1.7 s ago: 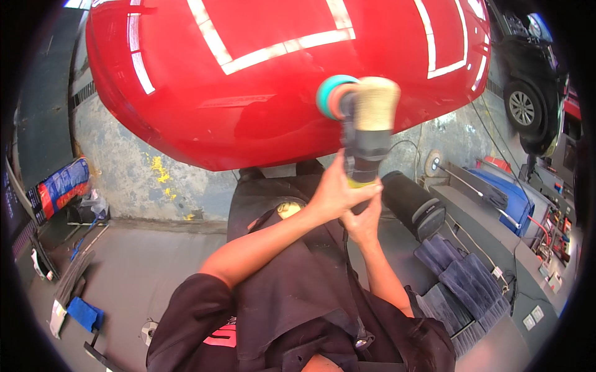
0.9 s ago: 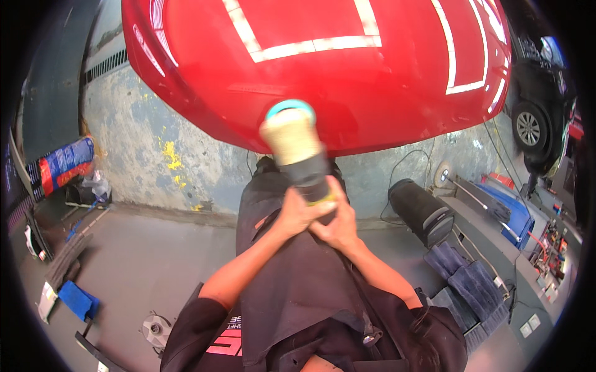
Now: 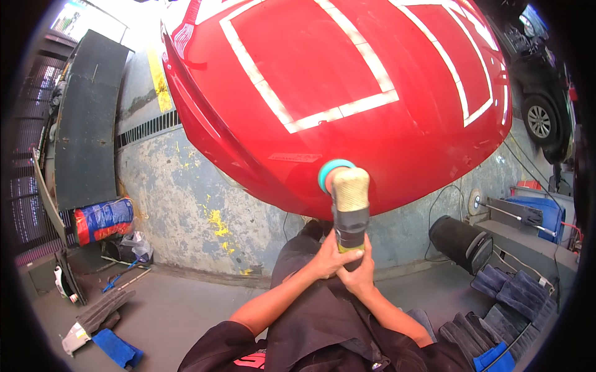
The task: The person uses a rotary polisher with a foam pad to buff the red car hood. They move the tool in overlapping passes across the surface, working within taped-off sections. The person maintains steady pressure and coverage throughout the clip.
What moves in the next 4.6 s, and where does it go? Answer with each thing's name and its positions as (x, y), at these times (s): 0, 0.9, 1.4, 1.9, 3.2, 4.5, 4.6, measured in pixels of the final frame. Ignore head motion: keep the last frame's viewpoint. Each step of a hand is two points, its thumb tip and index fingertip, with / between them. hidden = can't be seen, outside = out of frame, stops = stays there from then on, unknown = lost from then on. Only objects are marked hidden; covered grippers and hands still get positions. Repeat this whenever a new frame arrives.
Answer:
gray and yellow rotary polisher with teal foam pad: (350, 219) (238, 110) (335, 183) (290, 136) (269, 165) (272, 175) (259, 160)
left hand: (359, 250)/(352, 223) (249, 143)/(256, 133) (305, 217)/(315, 192) (260, 168)/(277, 154) (232, 187)/(257, 171) (237, 197)/(266, 182) (226, 185)/(252, 171)
right hand: (332, 261)/(360, 228) (229, 174)/(267, 132) (262, 208)/(315, 209) (223, 160)/(278, 165) (203, 170)/(253, 185) (212, 189)/(259, 195) (203, 179)/(250, 182)

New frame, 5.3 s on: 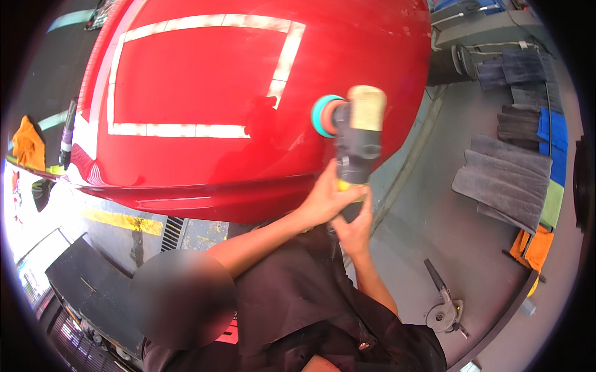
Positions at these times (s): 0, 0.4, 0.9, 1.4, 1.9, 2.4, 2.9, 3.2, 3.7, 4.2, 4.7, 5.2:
gray and yellow rotary polisher with teal foam pad: (358, 147) (242, 146) (314, 53) (403, 22) outside outside (417, 21) outside outside outside outside (385, 6)
left hand: (362, 189)/(353, 166) (278, 177)/(278, 164) (332, 92)/(322, 82) (406, 41)/(395, 40) outside outside (424, 34)/(412, 37) (387, 6)/(377, 11) outside outside (394, 10)/(388, 15) (396, 19)/(387, 27)
right hand: (325, 212)/(359, 174) (270, 214)/(292, 155) (301, 126)/(336, 78) (377, 50)/(406, 46) (314, 20)/(350, 1) (292, 15)/outside (398, 46)/(422, 40) (361, 28)/(390, 14) (286, 5)/outside (239, 13)/outside (378, 32)/(402, 16) (366, 40)/(397, 28)

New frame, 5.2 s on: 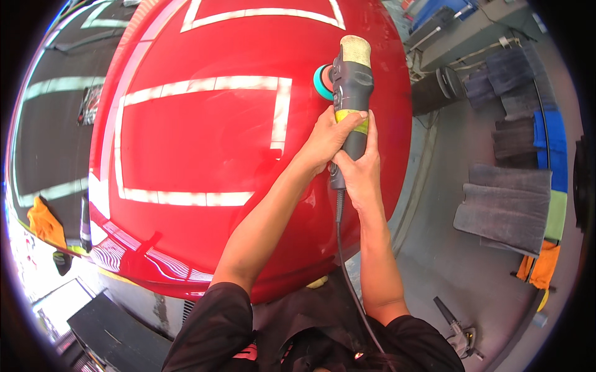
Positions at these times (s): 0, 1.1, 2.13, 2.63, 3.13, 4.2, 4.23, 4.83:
gray and yellow rotary polisher with teal foam pad: (352, 92) (323, 81) (278, 61) (305, 53) (183, 87) (204, 114) (210, 112) (257, 111)
left hand: (364, 111)/(359, 112) (335, 100)/(335, 103) (288, 72)/(294, 76) (318, 66)/(318, 73) (191, 96)/(205, 96) (217, 126)/(228, 127) (221, 131)/(232, 131) (267, 137)/(273, 135)
right hand: (334, 148)/(369, 112) (322, 146)/(351, 98) (283, 123)/(307, 73) (301, 111)/(329, 70) (205, 147)/(217, 88) (222, 180)/(241, 115) (227, 184)/(246, 118) (247, 183)/(288, 127)

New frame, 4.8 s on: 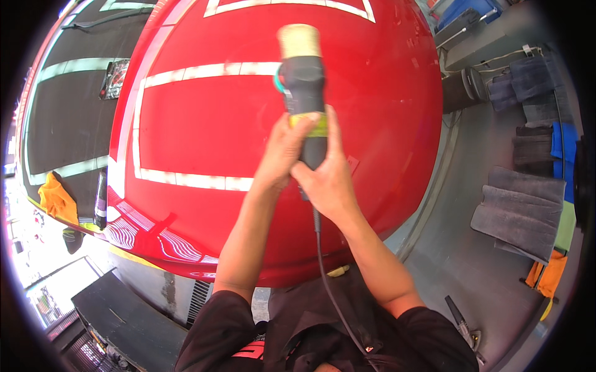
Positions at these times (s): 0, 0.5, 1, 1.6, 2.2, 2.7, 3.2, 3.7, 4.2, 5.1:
gray and yellow rotary polisher with teal foam pad: (304, 89) (304, 89) (272, 111) (309, 135) (345, 173) (327, 180) (278, 224) (281, 234) (364, 226) (308, 241)
left hand: (313, 115)/(315, 115) (316, 112)/(317, 113) (285, 140)/(291, 136) (318, 168)/(318, 157) (349, 210)/(345, 190) (335, 216)/(330, 197) (301, 258)/(298, 236) (307, 268)/(304, 248) (369, 262)/(360, 238) (331, 277)/(326, 251)
right hand: (290, 159)/(332, 108) (303, 161)/(336, 104) (278, 188)/(308, 127) (294, 209)/(337, 155) (310, 237)/(357, 196) (304, 247)/(345, 201) (296, 286)/(313, 236) (303, 291)/(317, 245) (337, 284)/(374, 245) (322, 294)/(337, 250)

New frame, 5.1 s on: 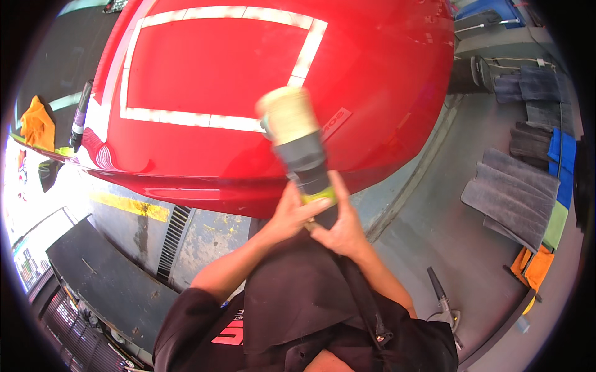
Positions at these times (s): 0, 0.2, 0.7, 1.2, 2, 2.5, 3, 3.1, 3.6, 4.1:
gray and yellow rotary polisher with teal foam pad: (302, 156) (259, 177) (342, 155) (378, 132) (392, 168) (257, 200) (344, 189) (336, 189) (298, 187) (282, 202)
left hand: (325, 201)/(320, 173) (302, 204)/(297, 186) (380, 187)/(362, 163) (403, 170)/(380, 146) (394, 211)/(382, 184) (283, 238)/(282, 217) (344, 231)/(340, 199) (335, 232)/(333, 199) (306, 231)/(303, 202) (299, 245)/(299, 227)
right hand: (310, 225)/(334, 170) (308, 234)/(300, 178) (374, 211)/(373, 157) (382, 203)/(393, 148) (357, 226)/(386, 194) (267, 253)/(291, 209) (307, 238)/(346, 207) (299, 239)/(339, 208) (276, 243)/(316, 208) (275, 255)/(310, 220)

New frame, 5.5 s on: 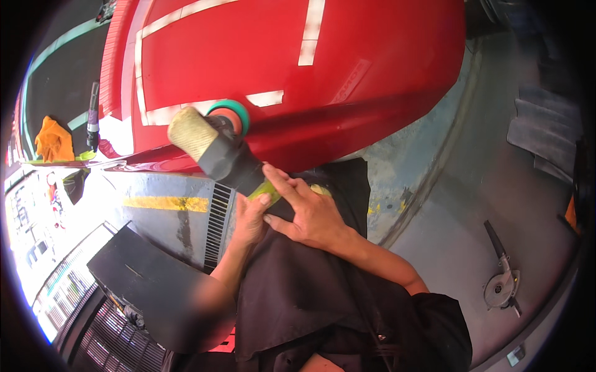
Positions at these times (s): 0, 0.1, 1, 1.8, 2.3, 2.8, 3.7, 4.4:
gray and yellow rotary polisher with teal foam pad: (226, 163) (243, 157) (425, 106) (260, 123) (391, 87) (233, 107) outside outside
left hand: (267, 195)/(271, 166) (288, 193)/(290, 167) (436, 154)/(417, 120) (307, 162)/(300, 140) (407, 141)/(390, 110) (274, 138)/(265, 119) outside outside
right hand: (267, 221)/(267, 166) (283, 218)/(287, 163) (412, 167)/(433, 135) (288, 193)/(305, 129) (378, 163)/(411, 119) (266, 175)/(275, 110) outside outside

